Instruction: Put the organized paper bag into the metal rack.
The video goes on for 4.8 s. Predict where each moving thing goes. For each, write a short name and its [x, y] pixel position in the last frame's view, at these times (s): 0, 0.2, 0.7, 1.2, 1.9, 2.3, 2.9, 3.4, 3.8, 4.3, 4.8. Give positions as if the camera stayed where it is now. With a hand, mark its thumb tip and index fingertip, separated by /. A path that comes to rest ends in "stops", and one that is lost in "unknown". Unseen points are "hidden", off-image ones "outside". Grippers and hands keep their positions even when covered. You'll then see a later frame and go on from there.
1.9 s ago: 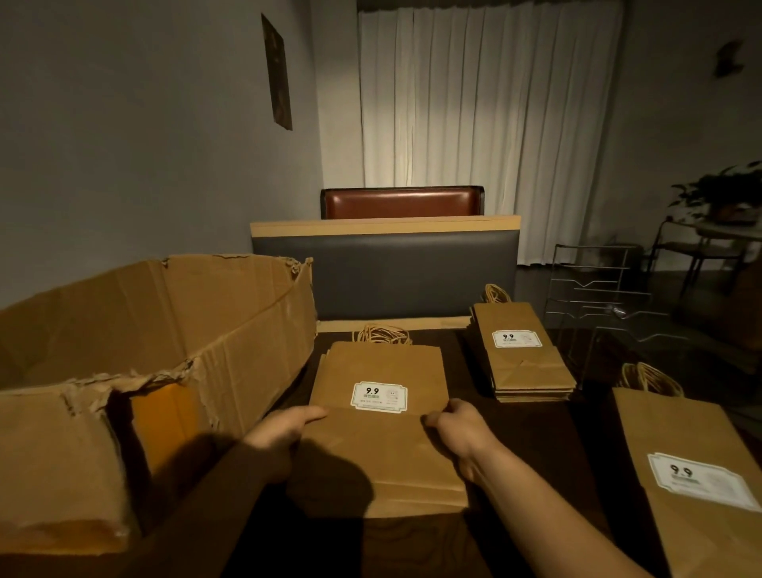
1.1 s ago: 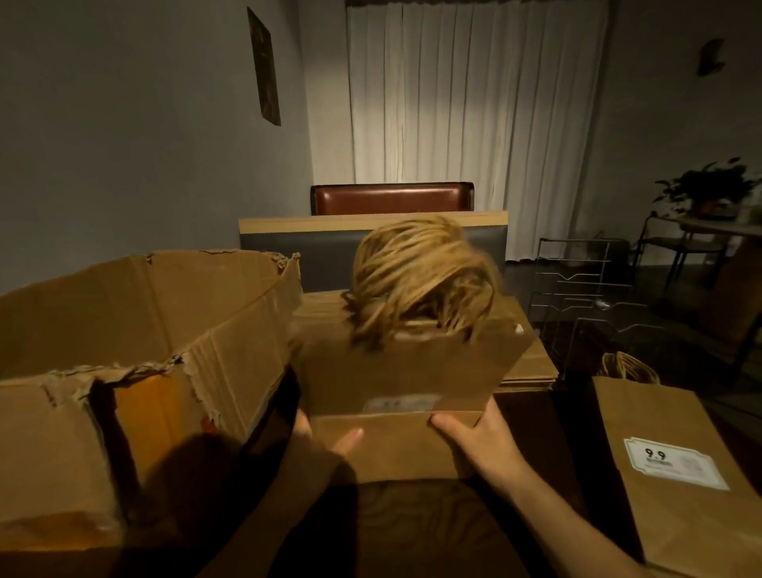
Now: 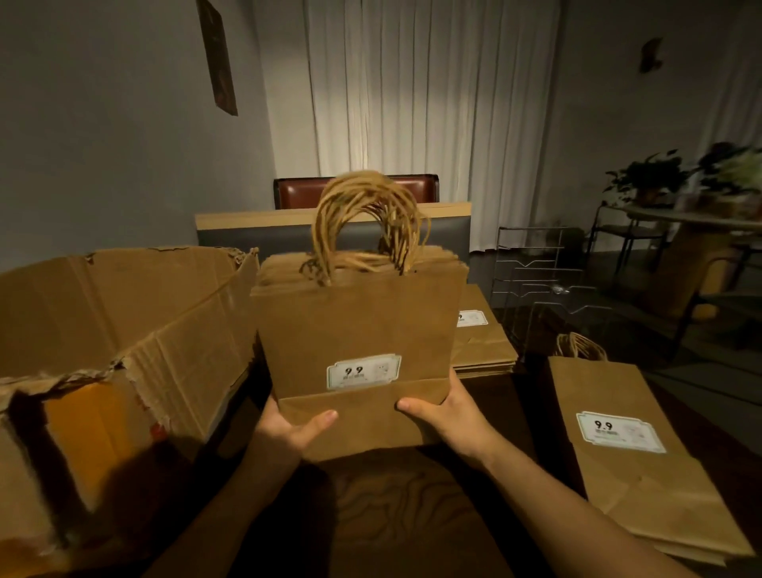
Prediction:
stack of wide brown paper bags: [361, 352] [431, 269] [601, 159] [609, 200] [601, 228] [601, 240] [601, 239] [700, 252] stops
stack of narrow brown paper bags: [631, 447] [631, 447] [631, 447] [631, 447] [631, 447] [631, 447] [631, 447] [631, 447] [617, 449] [623, 417] [578, 385]
left hand: [342, 418]/[312, 378] [386, 340]/[358, 311] [524, 219]/[513, 211] [532, 235]/[508, 227] [518, 275]/[513, 262] [513, 255]/[506, 253] [531, 263]/[505, 257] [551, 265]/[508, 279] [594, 416]/[576, 419] [625, 414]/[607, 387] [599, 424]/[551, 385]
right hand: [400, 407]/[418, 361] [444, 336]/[463, 296] [577, 216]/[591, 192] [576, 237]/[586, 213] [572, 267]/[573, 249] [583, 281]/[572, 267] [588, 276]/[577, 262] [653, 278]/[649, 289] [646, 431]/[646, 432] [658, 412]/[659, 402] [613, 429]/[616, 388]

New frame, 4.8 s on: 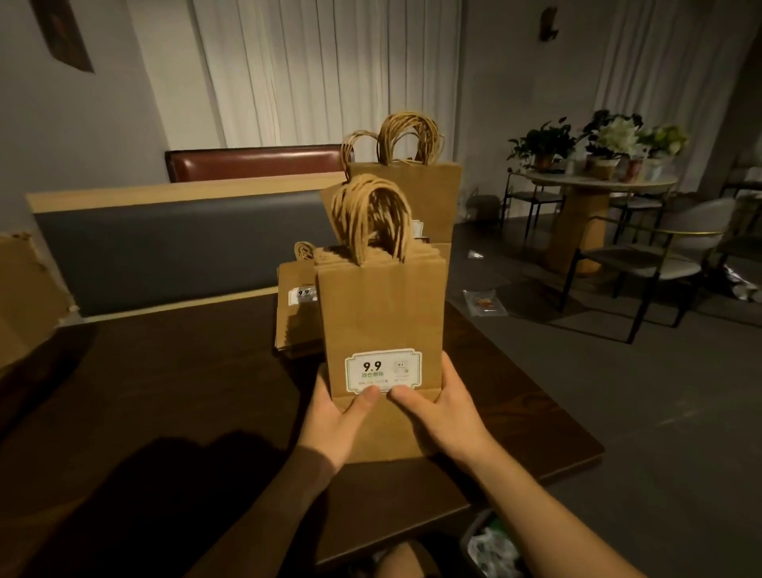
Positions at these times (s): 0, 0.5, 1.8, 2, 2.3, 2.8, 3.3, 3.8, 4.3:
stack of wide brown paper bags: [423, 197] [423, 197] [423, 197] [423, 197] [423, 197] [423, 197] [423, 197] [400, 171] [403, 185]
stack of narrow brown paper bags: [383, 352] [379, 340] [395, 234] [397, 257] stops
left hand: [379, 391]/[350, 355] [381, 382]/[359, 338] [381, 255]/[374, 257] [381, 259]/[375, 273] [380, 242]/[371, 248] [376, 168]/[375, 183] [316, 194]/[310, 211] [339, 183]/[371, 195] [344, 180]/[372, 193]
right hand: [392, 394]/[411, 351] [404, 386]/[407, 323] [419, 256]/[410, 235] [414, 266]/[409, 249] [417, 232]/[414, 227] [418, 177]/[409, 192] [471, 179]/[472, 184] [448, 187]/[429, 200] [449, 196]/[430, 207]

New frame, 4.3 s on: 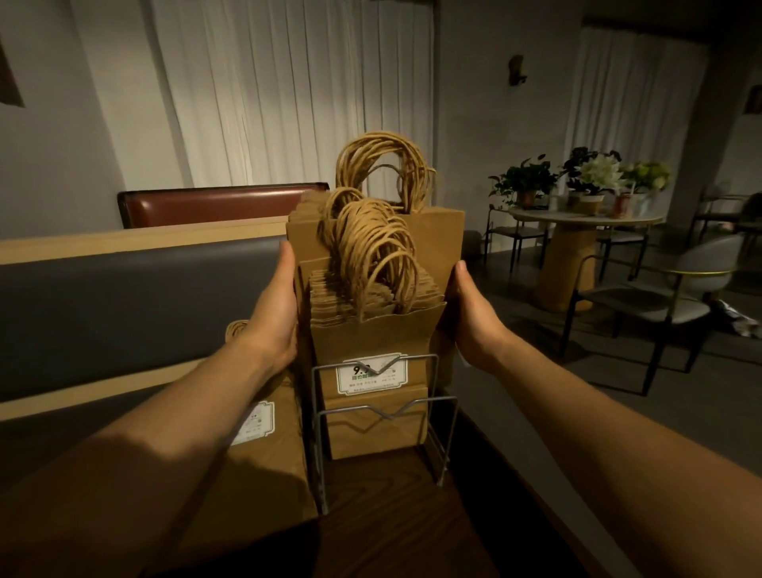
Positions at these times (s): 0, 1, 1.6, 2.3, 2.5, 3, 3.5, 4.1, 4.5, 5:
stack of wide brown paper bags: [387, 256] [378, 255] [380, 254] [368, 256] [345, 257] stops
stack of narrow brown paper bags: [256, 465] [256, 465] [256, 465] [256, 465] [256, 465] [256, 465] [213, 454] outside outside outside
left hand: [288, 242]/[336, 258] [288, 274]/[335, 287] [283, 322]/[307, 326] [273, 270]/[324, 285] [234, 262]/[257, 276] [93, 434]/[136, 427] [187, 430]/[205, 436] outside/[68, 534] outside unknown
right hand: [456, 259]/[426, 272] [441, 276]/[418, 282] [432, 299]/[419, 295] [439, 282]/[408, 297] [468, 265]/[450, 276] [300, 472]/[287, 443] [226, 440]/[286, 420] outside/[222, 497] outside outside

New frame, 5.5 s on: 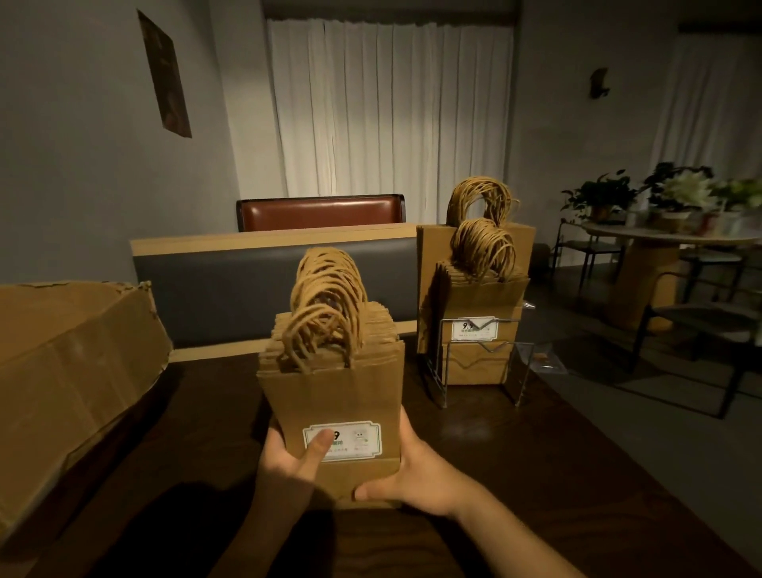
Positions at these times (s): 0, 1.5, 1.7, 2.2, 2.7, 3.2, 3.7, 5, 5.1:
stack of narrow brown paper bags: [479, 324] [479, 324] [479, 324] [477, 368] [498, 364] [494, 365] [470, 370] [444, 309] [447, 306]
stack of narrow brown paper bags: [339, 417] [511, 280] [502, 280] [504, 279] [509, 273] [509, 278] [504, 291] [500, 305] [500, 307]
left hand: [344, 432]/[312, 414] [491, 331]/[468, 291] [485, 319]/[463, 293] [486, 401]/[487, 367] [484, 369]/[488, 348] [490, 374]/[487, 356] [499, 395]/[482, 359] [496, 401]/[477, 365] [491, 392]/[472, 371]
right hand: [357, 491]/[375, 392] [509, 331]/[498, 307] [508, 335]/[497, 299] [503, 328]/[495, 297] [504, 323]/[495, 293] [503, 326]/[496, 295] [506, 341]/[495, 309] [504, 344]/[491, 319] [502, 346]/[490, 322]

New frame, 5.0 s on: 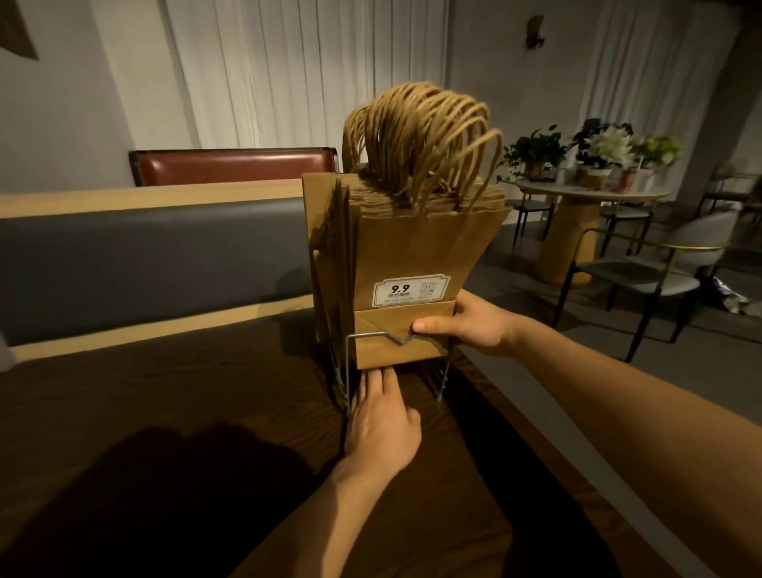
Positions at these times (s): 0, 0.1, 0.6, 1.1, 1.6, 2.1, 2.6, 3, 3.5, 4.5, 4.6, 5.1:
stack of narrow brown paper bags: [337, 286] [341, 283] [341, 283] hidden hidden hidden hidden hidden hidden [386, 252] stops
stack of narrow brown paper bags: [413, 277] [413, 279] [411, 282] [402, 286] [377, 295] [375, 299] [384, 304] [394, 314] [402, 312] [389, 336] stops
left hand: [410, 396]/[388, 352] [404, 386]/[383, 360] [412, 345]/[397, 324] [386, 352]/[371, 332] [380, 361]/[367, 343] [423, 363]/[416, 347] [413, 377]/[401, 355] [395, 395]/[399, 391] [374, 186]/[357, 195] [345, 237]/[366, 248] [341, 239]/[359, 234] [344, 226]/[377, 248]
right hand: [417, 327]/[403, 295] [415, 329]/[402, 299] [413, 334]/[407, 306] [416, 335]/[408, 300] [418, 322]/[415, 311] [440, 337]/[425, 337] [446, 346]/[436, 343] [427, 302]/[437, 250] [450, 213]/[420, 220] [434, 211]/[405, 238] [437, 199]/[403, 225] [447, 232]/[415, 249]

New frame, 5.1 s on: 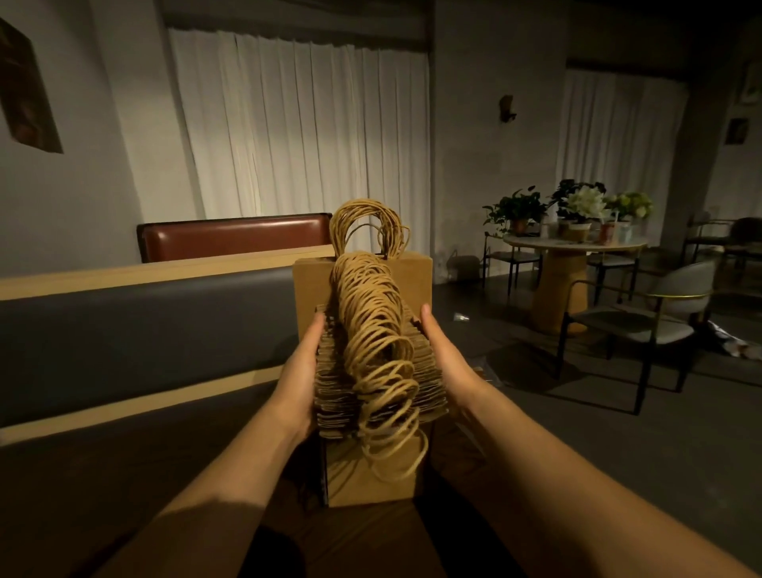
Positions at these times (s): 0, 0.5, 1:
left hand: [327, 314]/[360, 331] [320, 308]/[358, 324] [307, 339]/[334, 340]
right hand: [425, 313]/[396, 329] [420, 311]/[395, 336] [432, 322]/[404, 347]

